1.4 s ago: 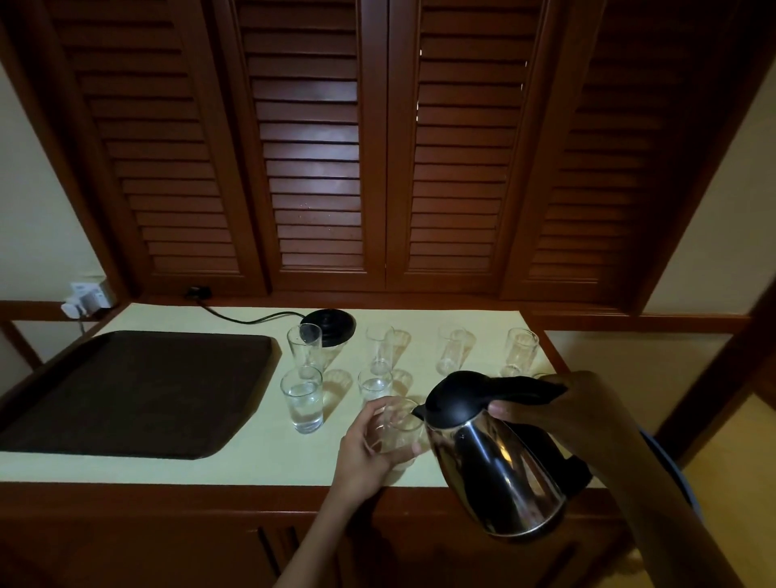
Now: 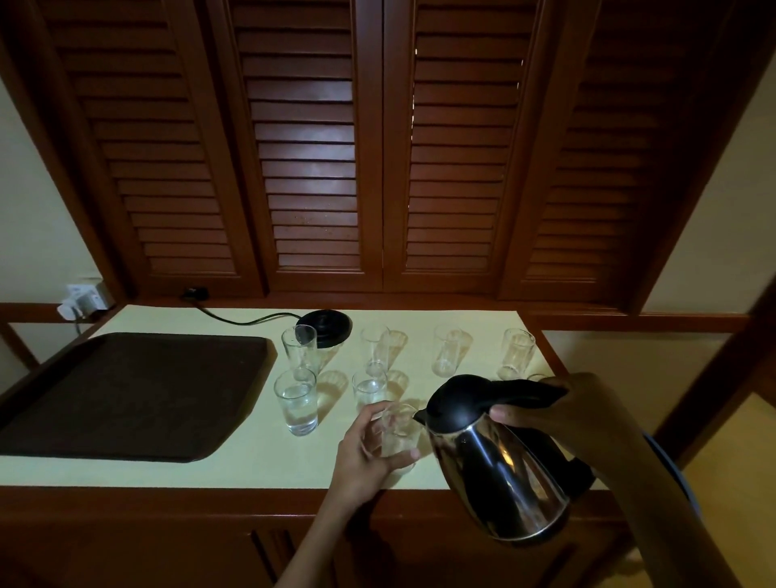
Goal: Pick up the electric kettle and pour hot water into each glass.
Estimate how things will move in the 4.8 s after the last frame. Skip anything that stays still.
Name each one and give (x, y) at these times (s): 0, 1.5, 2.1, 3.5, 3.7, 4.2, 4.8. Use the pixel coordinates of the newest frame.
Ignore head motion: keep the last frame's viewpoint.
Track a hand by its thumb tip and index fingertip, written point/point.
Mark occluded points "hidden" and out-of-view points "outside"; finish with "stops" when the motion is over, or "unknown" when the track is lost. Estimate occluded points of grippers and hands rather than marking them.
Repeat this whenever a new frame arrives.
steel electric kettle with black handle: (497, 462) (505, 459) (517, 457) (615, 476) (647, 493) (658, 509) (601, 509)
clear drinking glass: (395, 435) (403, 433) (414, 432) (449, 397) stops
clear drinking glass: hidden hidden hidden (551, 395) (551, 395) (545, 396) (483, 438)
left hand: (417, 459)/(395, 414) (424, 461)/(404, 413) (435, 460)/(415, 412) (510, 459)/(502, 445) (558, 434)/(514, 382) (561, 427)/(540, 380) (501, 469)/(481, 417)
right hand: (491, 416)/(517, 419) (500, 414)/(522, 412) (512, 412)/(534, 409) (639, 446)/(661, 461) (673, 460)/(690, 473) (698, 471)/(705, 477) (630, 471)/(642, 466)

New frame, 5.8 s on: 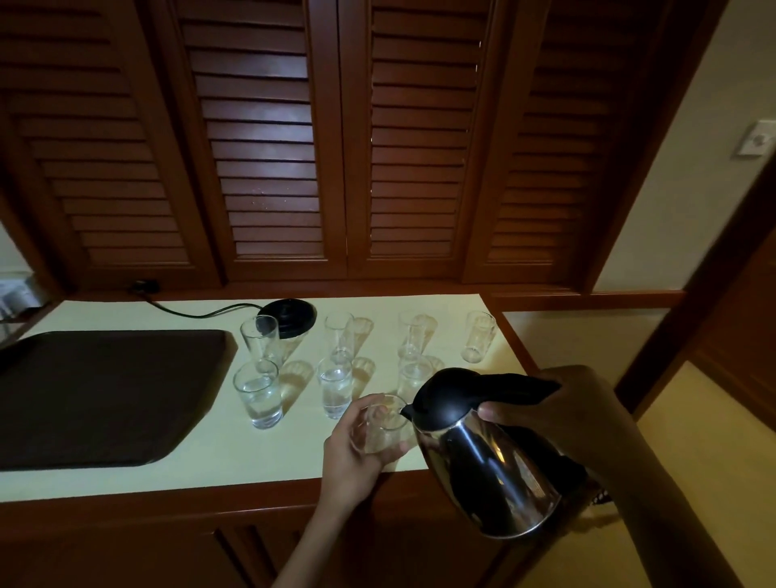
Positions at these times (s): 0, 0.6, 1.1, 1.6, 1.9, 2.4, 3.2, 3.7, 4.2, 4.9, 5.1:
steel electric kettle with black handle: (485, 456) (488, 449) (489, 452) (488, 455) (486, 454) (485, 457) (482, 459) (543, 462) (621, 461) (619, 450) (615, 445)
clear drinking glass: (380, 426) (377, 424) (378, 428) (376, 431) (373, 430) (371, 432) (367, 433) (420, 421) (504, 388) (509, 377) (509, 377)
left hand: (407, 454)/(387, 407) (402, 452)/(379, 405) (403, 456)/(381, 407) (399, 461)/(376, 410) (396, 459)/(374, 408) (395, 463)/(374, 412) (397, 460)/(371, 410) (440, 456)/(421, 404) (526, 417)/(500, 375) (475, 381)/(477, 329) (496, 336)/(470, 308)
right hand: (479, 416)/(511, 415) (480, 409)/(503, 398) (482, 410)/(501, 393) (480, 414)/(506, 400) (477, 412)/(504, 399) (474, 411)/(503, 401) (475, 414)/(497, 398) (573, 434)/(588, 423) (664, 433)/(670, 438) (648, 417)/(661, 430) (644, 416)/(657, 426)

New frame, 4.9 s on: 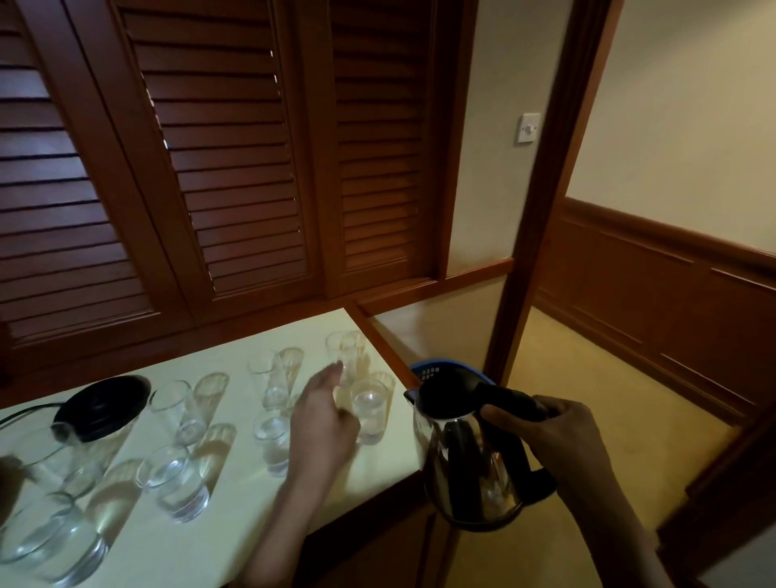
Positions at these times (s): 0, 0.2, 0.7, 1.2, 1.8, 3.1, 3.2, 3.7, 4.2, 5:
steel electric kettle with black handle: (470, 451) (467, 447) (476, 451) (468, 454) (427, 510) (338, 553) (340, 550) (342, 558) (345, 566) (358, 557)
clear drinking glass: (346, 353) (346, 353) (343, 353) (367, 317) (280, 429) (243, 540) (244, 539) (249, 540) (247, 545) (250, 551)
left hand: (337, 419)/(328, 361) (353, 359)/(322, 335) (365, 355)/(327, 350) (391, 318)/(370, 300) (325, 453)/(296, 400) (286, 565)/(256, 502) (288, 561)/(256, 501) (292, 564)/(260, 507) (293, 567)/(259, 511) (297, 570)/(262, 517)
right hand: (485, 412)/(500, 416) (480, 413)/(497, 412) (494, 415)/(503, 417) (482, 420)/(492, 419) (435, 473)/(455, 456) (319, 511)/(356, 470) (319, 504)/(357, 467) (314, 504)/(358, 472) (311, 527)/(362, 473) (323, 507)/(368, 469)

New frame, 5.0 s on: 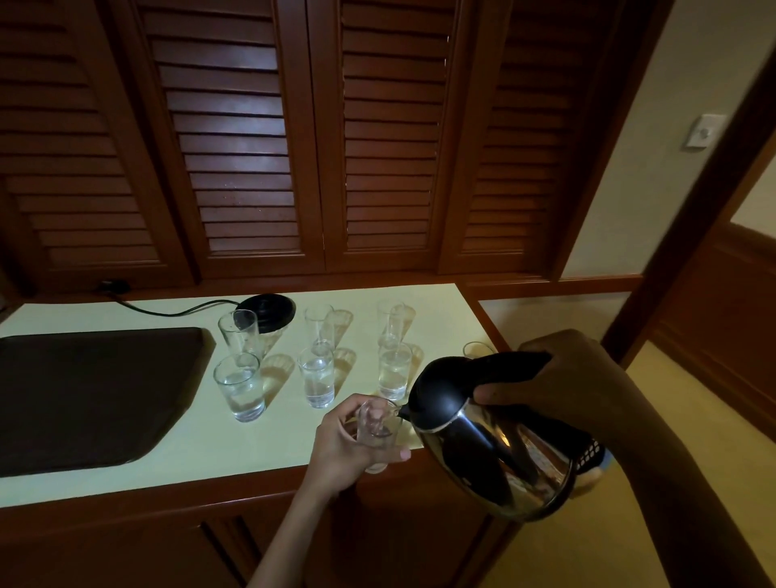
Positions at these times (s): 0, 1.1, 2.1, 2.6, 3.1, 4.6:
steel electric kettle with black handle: (492, 439) (494, 442) (539, 431) (578, 422) (565, 397) (527, 400)
clear drinking glass: (378, 433) (381, 435) (409, 400) (467, 285) (454, 309) (445, 314)
left hand: (412, 459)/(389, 413) (413, 463)/(393, 415) (436, 426)/(415, 380) (486, 299)/(464, 275) (469, 320)/(447, 303) (420, 319)/(393, 314)
right hand: (476, 390)/(505, 385) (483, 391)/(508, 389) (569, 393)/(580, 384) (603, 383)/(606, 381) (581, 362)/(592, 364) (538, 364)/(548, 364)

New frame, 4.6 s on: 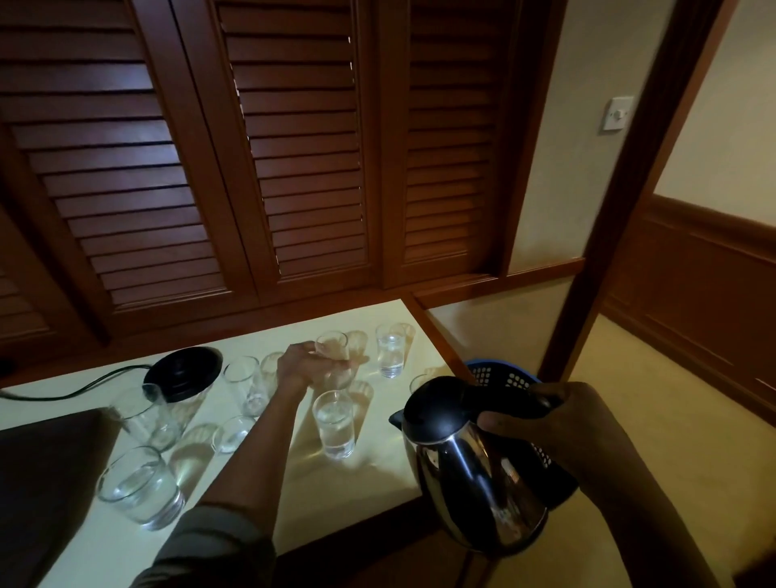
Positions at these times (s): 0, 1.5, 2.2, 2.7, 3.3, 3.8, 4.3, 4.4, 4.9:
steel electric kettle with black handle: (477, 467) (342, 548) (341, 535) (341, 522) (337, 523) (338, 523) (335, 524) (337, 521) (343, 519)
clear drinking glass: (332, 359) (196, 548) (224, 550) (217, 560) (211, 568) (206, 572) (201, 578) (195, 581) outside
left hand: (358, 358)/(330, 354) (256, 552)/(216, 498) (286, 550)/(249, 500) (283, 553)/(246, 498) (281, 558)/(246, 503) (281, 556)/(247, 506) stops
right hand: (482, 426)/(497, 409) (348, 490)/(376, 477) (312, 486)/(360, 462) (302, 485)/(353, 452) (293, 490)/(350, 451) (289, 489)/(347, 450) (288, 488)/(345, 452) (289, 489)/(344, 452) (296, 483)/(350, 447)

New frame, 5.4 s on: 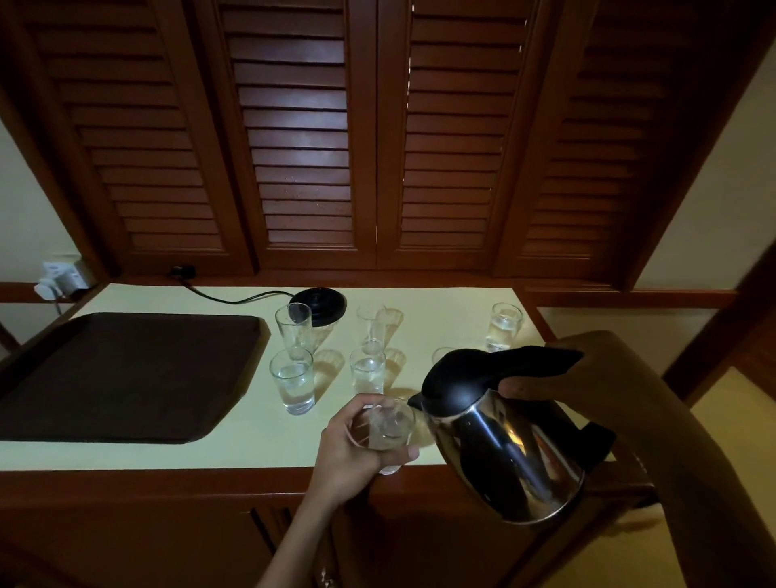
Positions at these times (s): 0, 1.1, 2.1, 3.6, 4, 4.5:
steel electric kettle with black handle: (504, 436) (598, 422) (552, 426) (516, 431) (485, 438) (465, 439)
clear drinking glass: (389, 434) (448, 312) (439, 324) stops
clear drinking glass: (371, 327) (371, 327) (371, 327) (362, 374) (360, 418) (364, 442)
left hand: (414, 460)/(390, 412) (467, 317)/(443, 297) (374, 334)/(349, 318) (386, 407)/(366, 357) (388, 453)/(366, 404) (390, 475)/(368, 427)
right hand: (502, 394)/(523, 384) (618, 379)/(630, 378) (568, 389)/(579, 378) (528, 391)/(539, 383) (489, 400)/(519, 394) (441, 401)/(489, 393)

